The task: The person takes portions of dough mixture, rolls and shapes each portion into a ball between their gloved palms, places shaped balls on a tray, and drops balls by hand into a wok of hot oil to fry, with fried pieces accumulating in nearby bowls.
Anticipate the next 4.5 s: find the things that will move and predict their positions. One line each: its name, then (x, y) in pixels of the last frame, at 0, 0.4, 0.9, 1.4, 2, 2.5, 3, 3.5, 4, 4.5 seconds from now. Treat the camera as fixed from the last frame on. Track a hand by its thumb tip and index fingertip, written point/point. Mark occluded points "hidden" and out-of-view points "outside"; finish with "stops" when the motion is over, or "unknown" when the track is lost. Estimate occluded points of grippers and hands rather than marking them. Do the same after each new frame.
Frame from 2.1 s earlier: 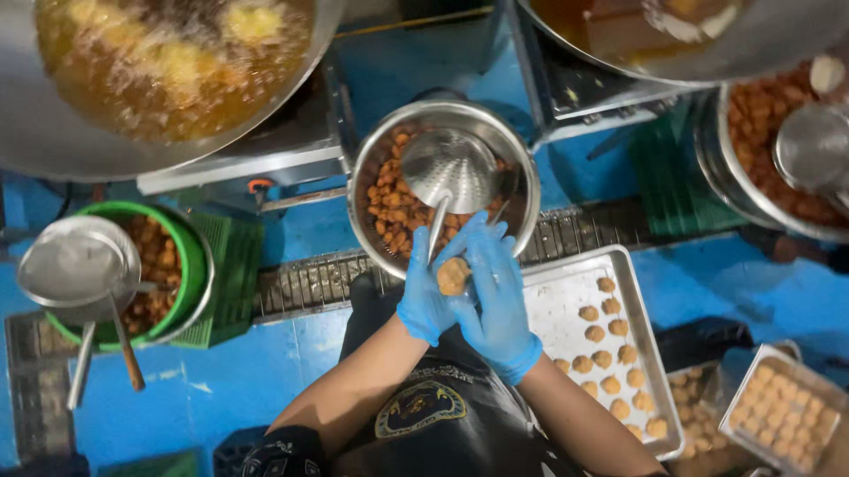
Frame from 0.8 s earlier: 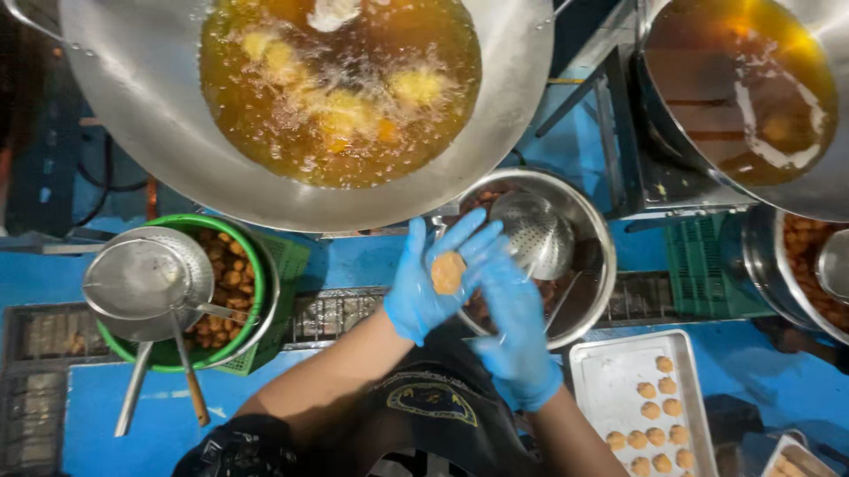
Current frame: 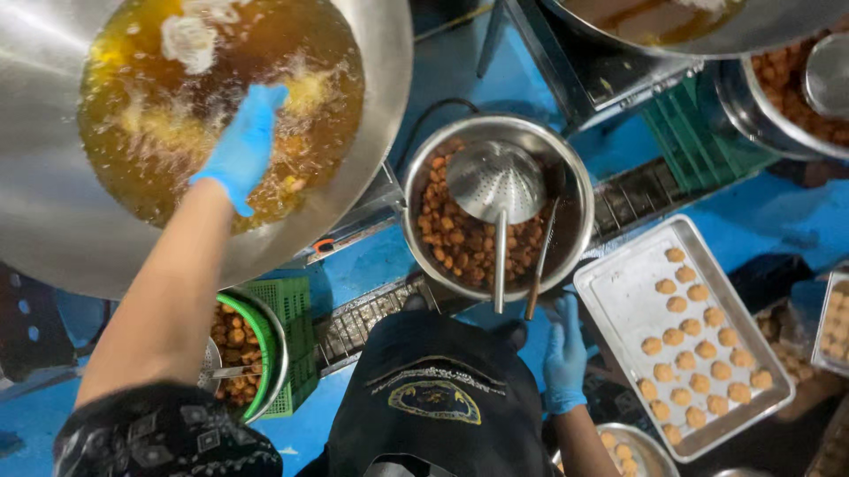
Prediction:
dough ball: (666, 286) (666, 286) (666, 286) (664, 287) (643, 287) (631, 293) (593, 295) (482, 272) (402, 257) (326, 172)
left hand: (265, 93)/(281, 92) (573, 301)/(585, 290) (492, 331)/(486, 344) (538, 326)/(526, 327) (574, 329)/(560, 328) (608, 262)/(628, 275) (587, 274)/(609, 239) (431, 248)/(482, 208) (355, 225)/(408, 194) (253, 137)/(325, 113)
right hand: (554, 317)/(571, 289) (620, 418)/(616, 411) (679, 303)/(693, 286) (670, 278)/(682, 271) (643, 268)/(654, 267) (644, 289)/(635, 273) (605, 334)/(620, 267) (477, 320)/(482, 245) (381, 304)/(384, 227) (465, 264)/(485, 199)

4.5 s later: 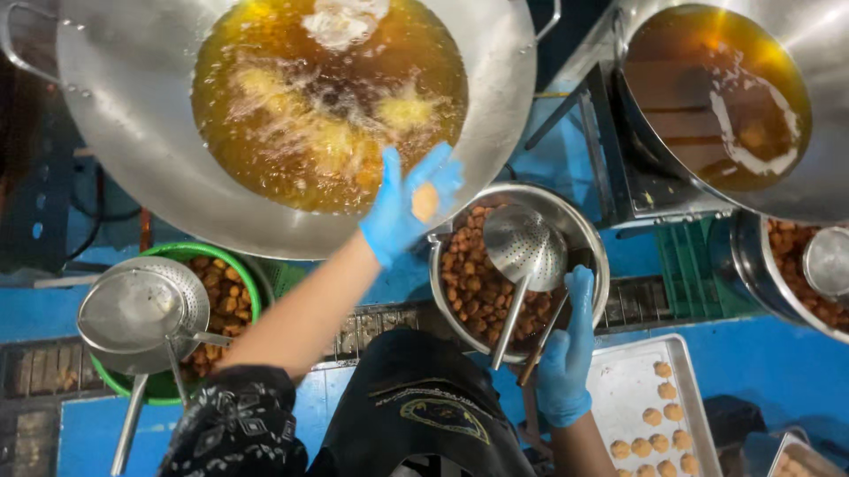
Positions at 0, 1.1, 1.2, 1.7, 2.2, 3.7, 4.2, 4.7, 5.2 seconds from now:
dough ball: (662, 370) (662, 370) (662, 370) (662, 370) (662, 370) (631, 388) (629, 371) (575, 355) (514, 336)
left hand: (387, 152)/(446, 153) (441, 171)/(424, 188) (436, 186)/(409, 184) (458, 165)/(433, 163) (564, 374)/(558, 361) (586, 380)/(576, 389) (646, 324)/(671, 335) (565, 308)/(610, 292) (478, 280)/(558, 268)
right hand: (559, 334)/(581, 282) (634, 458)/(619, 456) (636, 453)/(619, 450) (609, 437)/(607, 431) (624, 439)/(630, 439) (657, 379)/(646, 363) (671, 387)/(679, 354) (586, 379)/(599, 323) (533, 356)/(526, 322)

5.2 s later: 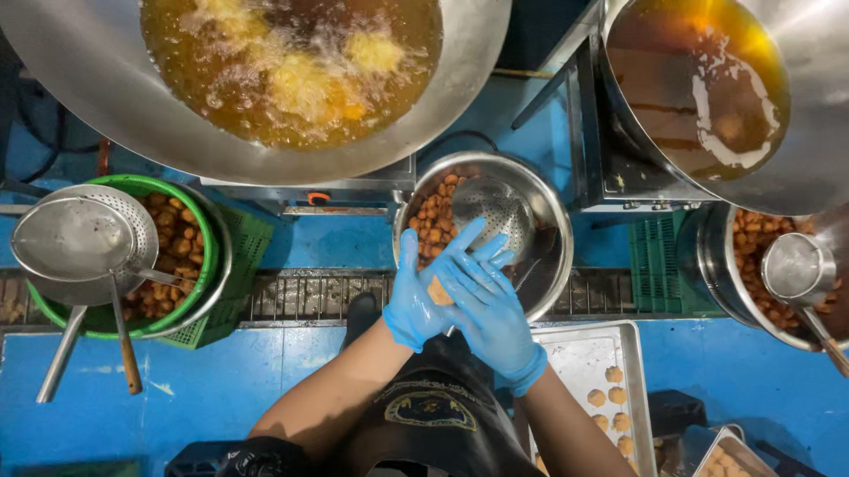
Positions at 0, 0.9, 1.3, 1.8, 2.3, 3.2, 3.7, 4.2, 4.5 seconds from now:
dough ball: (439, 290) (396, 268) (388, 260) (378, 246) (391, 121) hidden hidden hidden hidden
dough ball: (614, 375) (614, 375) (614, 375) (614, 375) (614, 375) (614, 375) (614, 381) (604, 378) (592, 373)
left hand: (402, 225)/(486, 219) (369, 210)/(448, 217) (348, 198)/(434, 204) (354, 184)/(422, 186) (403, 55)/(409, 70) (464, 316)/(462, 318) (423, 341)/(415, 346) (468, 349)/(462, 352) (471, 350)/(464, 354)
right hand: (450, 309)/(445, 272) (371, 302)/(394, 246) (389, 286)/(414, 236) (368, 309)/(382, 262) (474, 302)/(482, 278) (555, 424)/(565, 424) (626, 366)/(649, 365) (614, 366)/(630, 366) (607, 358)/(616, 361)

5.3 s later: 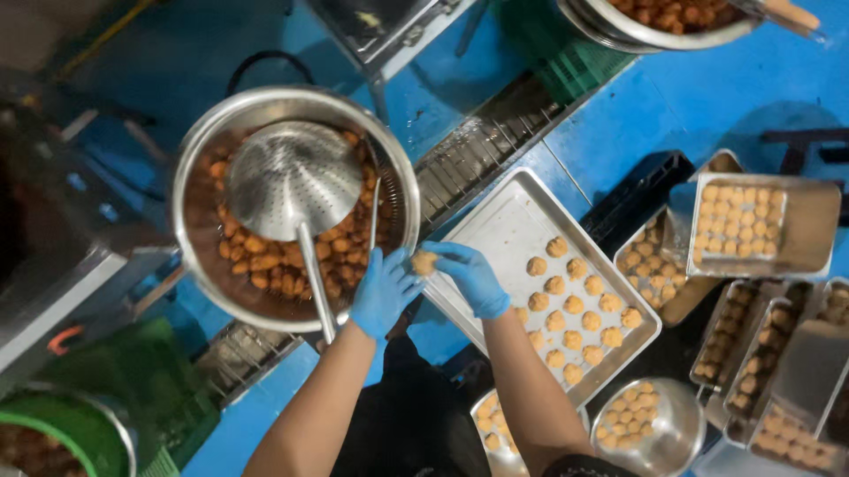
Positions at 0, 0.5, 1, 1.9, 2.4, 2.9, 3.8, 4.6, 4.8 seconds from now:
dough ball: (423, 262) (336, 315) (179, 412) outside outside outside outside outside outside
left hand: (382, 225)/(424, 225) (274, 322)/(320, 264) (132, 370)/(169, 307) outside outside outside outside outside outside
right hand: (421, 253)/(408, 234) (294, 389)/(282, 305) (172, 473)/(93, 402) outside outside outside outside (122, 402)/(126, 335) (205, 380)/(213, 327)

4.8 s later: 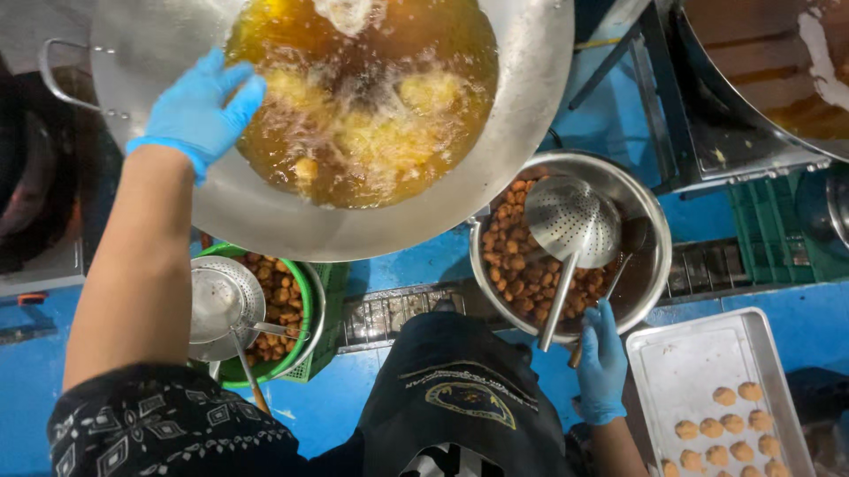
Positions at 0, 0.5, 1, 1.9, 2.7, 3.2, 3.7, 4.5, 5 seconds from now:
dough ball: (724, 396) (724, 396) (724, 396) (737, 390) (712, 348) (683, 322) (556, 278) (396, 221) (317, 194)
left hand: (265, 90)/(236, 54) (593, 335)/(594, 326) (504, 341)/(489, 344) (596, 349)/(581, 355) (705, 302)/(738, 319) (652, 282)/(697, 271) (524, 235)/(581, 210) (471, 194)/(538, 179) (349, 157)/(347, 202)
right hand: (588, 326)/(607, 297) (652, 427)/(651, 427) (744, 393)/(768, 399) (731, 372)/(748, 387) (712, 359)/(716, 334) (691, 345)/(712, 287) (549, 319)/(573, 253) (474, 291)/(493, 224) (579, 290)/(595, 257)

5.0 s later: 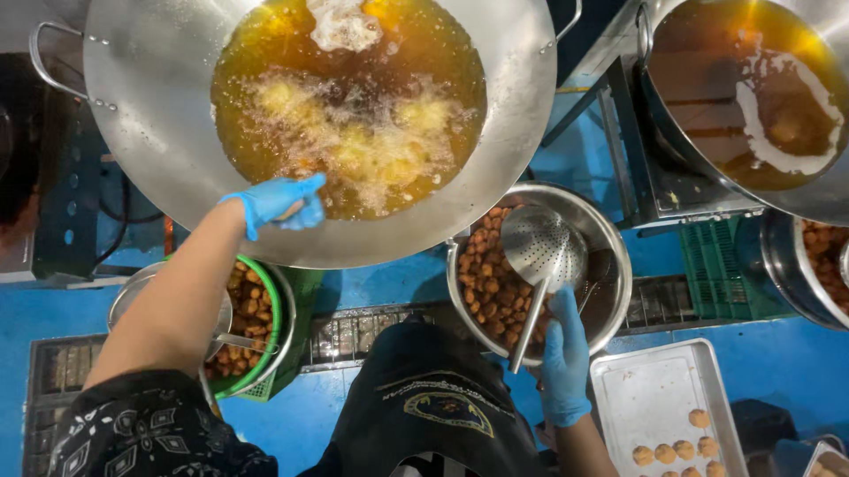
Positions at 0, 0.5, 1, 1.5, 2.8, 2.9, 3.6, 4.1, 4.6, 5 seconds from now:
dough ball: (292, 209) (285, 174) hidden hidden hidden hidden hidden hidden hidden hidden
dough ball: (699, 419) (699, 419) (699, 419) (699, 419) (703, 407) (697, 406) (673, 408) (664, 382) (631, 380) (622, 371)
left hand: (329, 174)/(322, 219) (253, 121)/(230, 89) (520, 369)/(524, 352) (481, 371)/(466, 369) (522, 403)/(506, 405) (518, 406)/(501, 406) (675, 358)/(703, 381) (642, 327)/(699, 326) (603, 327)/(661, 317) (588, 327)/(645, 308)
right hand: (552, 323)/(567, 291) (566, 352)/(578, 329) (601, 450)/(602, 454) (690, 416)/(713, 429) (696, 380)/(712, 383) (694, 379)/(703, 384) (696, 425)/(711, 404) (657, 401)/(680, 364) (645, 396)/(642, 363) (625, 419)/(655, 364)

